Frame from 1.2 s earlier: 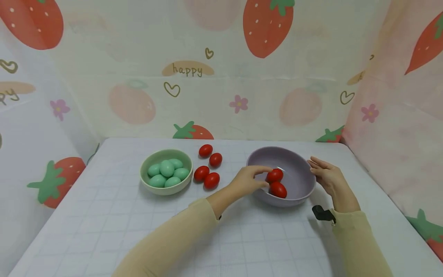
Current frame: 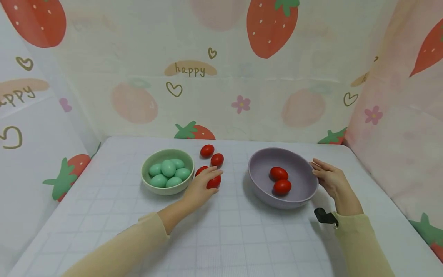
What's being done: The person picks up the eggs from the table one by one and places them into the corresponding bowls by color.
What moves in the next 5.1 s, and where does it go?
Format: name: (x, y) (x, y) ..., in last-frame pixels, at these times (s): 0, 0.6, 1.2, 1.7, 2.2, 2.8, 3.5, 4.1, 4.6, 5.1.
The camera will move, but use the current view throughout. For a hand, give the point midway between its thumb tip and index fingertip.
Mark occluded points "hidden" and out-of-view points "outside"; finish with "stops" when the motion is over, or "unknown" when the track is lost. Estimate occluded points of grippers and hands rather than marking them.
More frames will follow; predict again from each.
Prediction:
red egg: (215, 182) (213, 181) (215, 181) (217, 183) (225, 176) (245, 166) (266, 158) (270, 161) (273, 169) (276, 170)
left hand: (219, 178) (214, 179) (217, 179) (219, 180) (226, 174) (245, 163) (264, 156) (268, 158) (265, 163) (267, 165)

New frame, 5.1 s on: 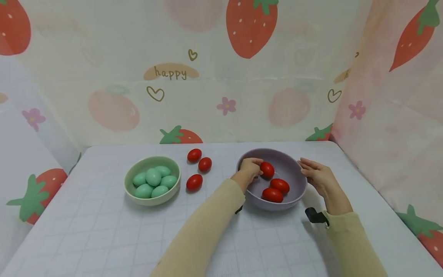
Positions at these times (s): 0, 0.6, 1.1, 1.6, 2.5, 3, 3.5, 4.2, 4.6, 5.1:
red egg: (195, 182) (195, 182) (195, 182) (195, 182) (195, 182) (195, 184) (197, 184) (199, 184) (201, 183) (204, 181)
left hand: (257, 165) (258, 165) (256, 162) (238, 161) (205, 175) (199, 178) (200, 178) (203, 180) (204, 179) (207, 175)

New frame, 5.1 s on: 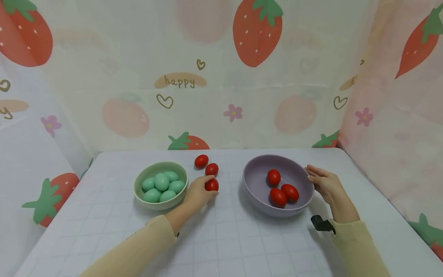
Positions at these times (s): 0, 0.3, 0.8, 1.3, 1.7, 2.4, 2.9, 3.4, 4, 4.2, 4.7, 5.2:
red egg: (212, 185) (217, 183) (229, 180) (245, 178) (259, 176) (263, 172) (266, 177) (266, 177) stops
left hand: (214, 181) (219, 179) (231, 175) (246, 174) (258, 173) (261, 168) (264, 174) (264, 174) (260, 168) (257, 165) (239, 163) (213, 163)

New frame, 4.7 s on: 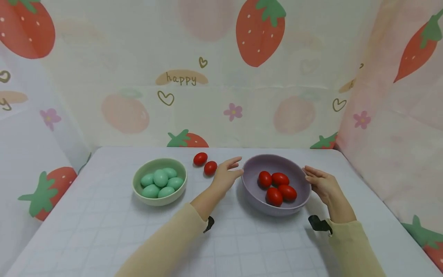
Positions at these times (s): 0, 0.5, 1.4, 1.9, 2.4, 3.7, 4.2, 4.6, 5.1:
red egg: (210, 168) (210, 168) (211, 167) (211, 167) (211, 167) (226, 169) (241, 172) (254, 173) (264, 178)
left hand: (238, 162) (212, 161) (209, 160) (211, 162) (210, 162) (224, 163) (239, 166) (251, 168) (261, 173)

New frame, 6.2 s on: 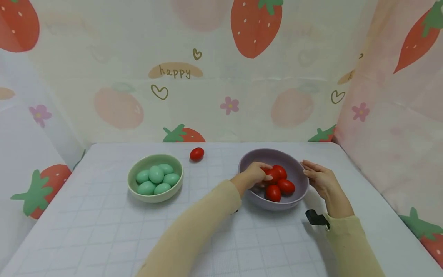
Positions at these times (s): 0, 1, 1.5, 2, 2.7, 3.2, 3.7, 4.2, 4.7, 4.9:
red egg: (197, 154) (197, 154) (197, 154) (197, 154) (197, 154) (198, 152) (200, 152) (204, 156) (204, 160) (204, 161)
left hand: (267, 170) (264, 175) (255, 165) (234, 157) (205, 149) (198, 147) (199, 149) (203, 151) (202, 154) (202, 155)

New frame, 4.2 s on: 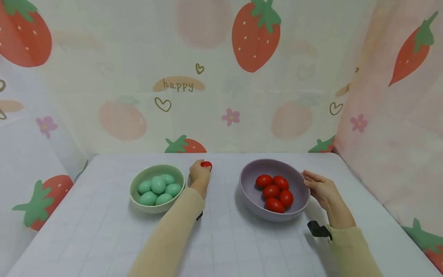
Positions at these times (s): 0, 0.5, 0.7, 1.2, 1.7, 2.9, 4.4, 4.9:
red egg: (206, 166) (206, 171) (206, 172) (209, 173) (214, 176) (234, 180) (266, 202) (267, 206)
left hand: (205, 162) (204, 165) (204, 165) (207, 166) (213, 168) (232, 172) (263, 196) (264, 200)

